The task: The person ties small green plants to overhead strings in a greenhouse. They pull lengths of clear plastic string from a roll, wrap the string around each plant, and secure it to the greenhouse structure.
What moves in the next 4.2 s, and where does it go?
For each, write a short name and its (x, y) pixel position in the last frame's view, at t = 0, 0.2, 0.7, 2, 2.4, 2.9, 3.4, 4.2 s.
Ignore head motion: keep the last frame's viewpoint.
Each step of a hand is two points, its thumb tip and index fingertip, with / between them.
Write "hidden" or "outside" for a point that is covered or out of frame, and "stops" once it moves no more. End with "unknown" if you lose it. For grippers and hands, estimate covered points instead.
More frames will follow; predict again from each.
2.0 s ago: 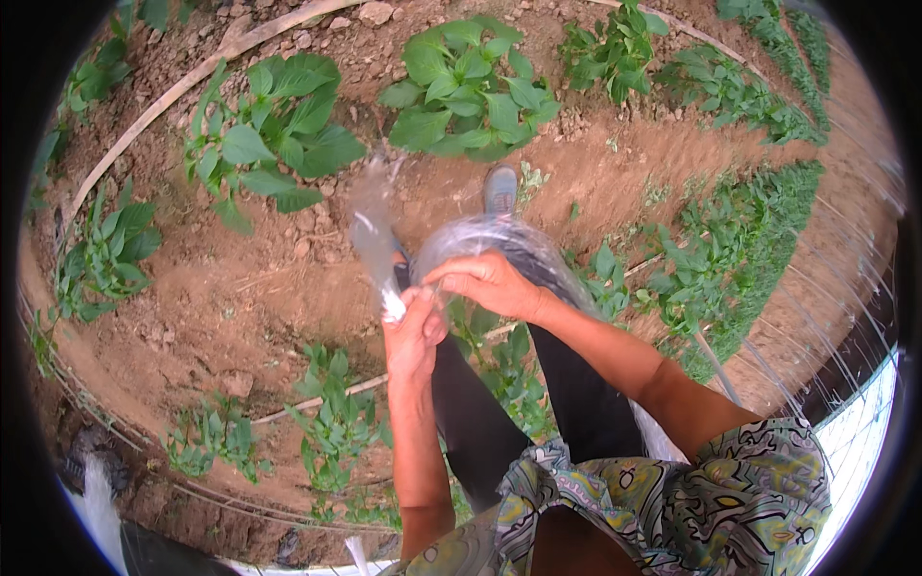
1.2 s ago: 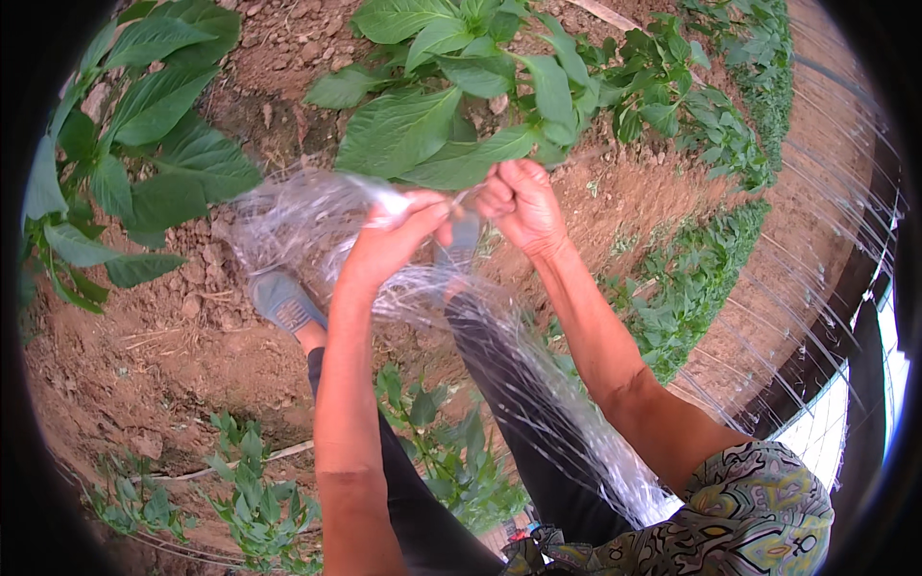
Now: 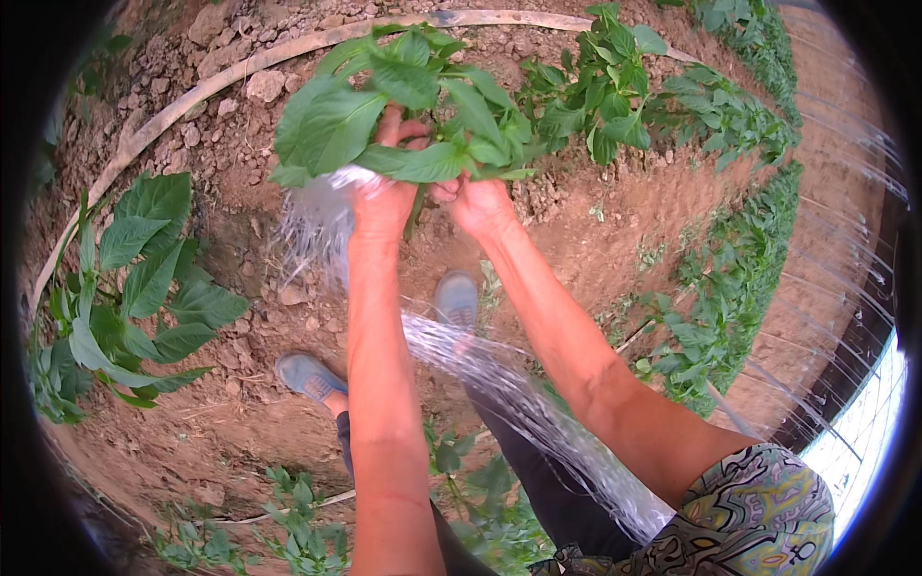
bundle of clear plastic strings: (432, 341) (421, 335) (427, 340) (421, 344) (534, 470) hidden hidden hidden
left hand: (421, 140)/(403, 100) (395, 161)/(378, 132) (382, 178)/(362, 159) (358, 184)/(337, 178) outside unknown
right hand: (456, 145)/(444, 141) (451, 153)/(443, 136) (452, 161)/(425, 148) (551, 174)/(530, 168) (737, 518)/(691, 514) unknown

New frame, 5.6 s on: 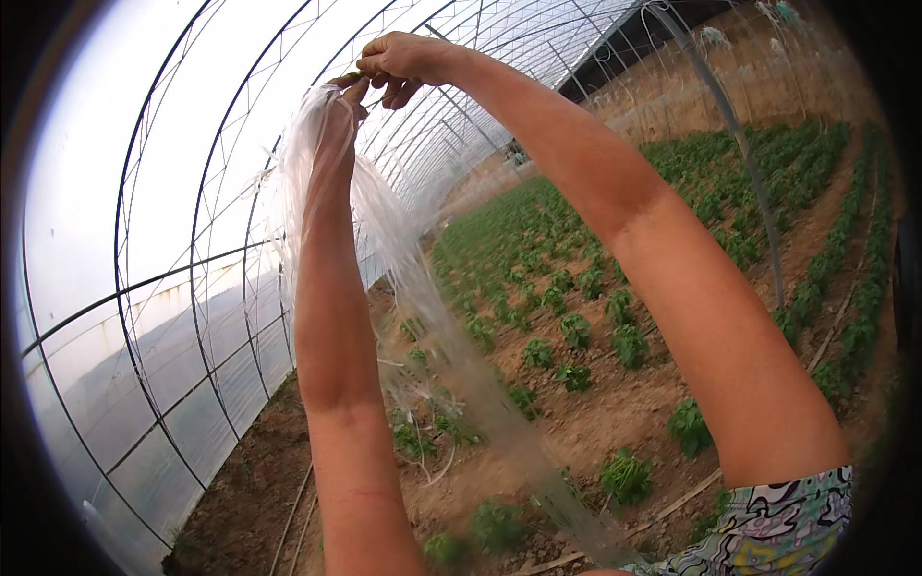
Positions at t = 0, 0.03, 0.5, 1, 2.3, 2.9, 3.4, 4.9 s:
bundle of clear plastic strings: (403, 259) (404, 260) (418, 305) outside outside outside outside outside
left hand: (366, 73)/(358, 75) (369, 74)/(357, 78) (365, 143)/(366, 148) outside outside outside outside outside
right hand: (361, 63)/(365, 74) (361, 64)/(365, 75) (354, 63)/(362, 71) (432, 505)/(439, 501) outside outside outside outside

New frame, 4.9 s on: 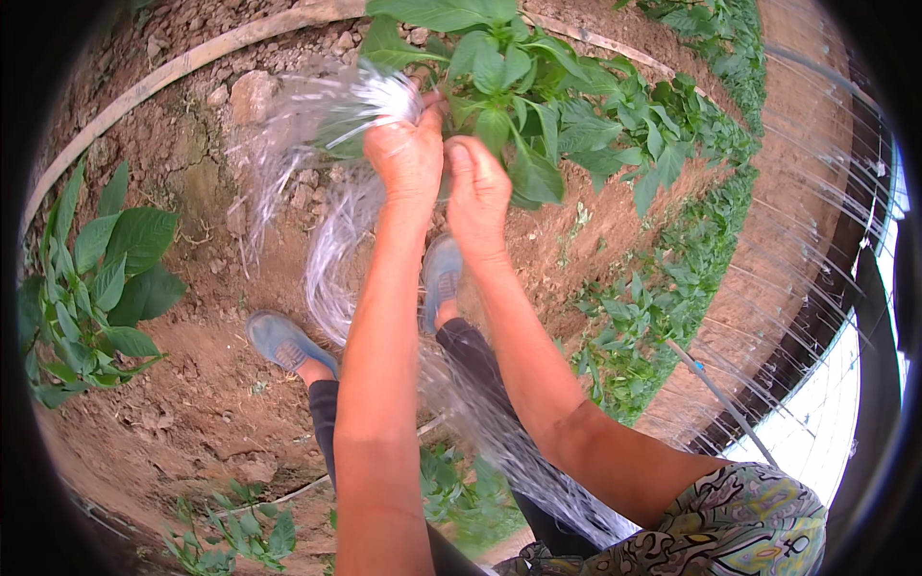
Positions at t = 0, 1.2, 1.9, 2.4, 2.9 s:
bundle of clear plastic strings: (334, 266) (420, 327) (394, 305) (398, 316) (403, 331)
single clear plastic string: (444, 132) hidden hidden hidden (587, 289)
left hand: (436, 108)/(426, 86) (475, 89)/(464, 53) (405, 119)/(401, 88) (423, 123)/(420, 99) (341, 196)/(335, 185)
right hand: (460, 145)/(449, 144) (506, 112)/(508, 98) (459, 145)/(452, 108) (503, 210)/(511, 170) (657, 309)/(607, 308)

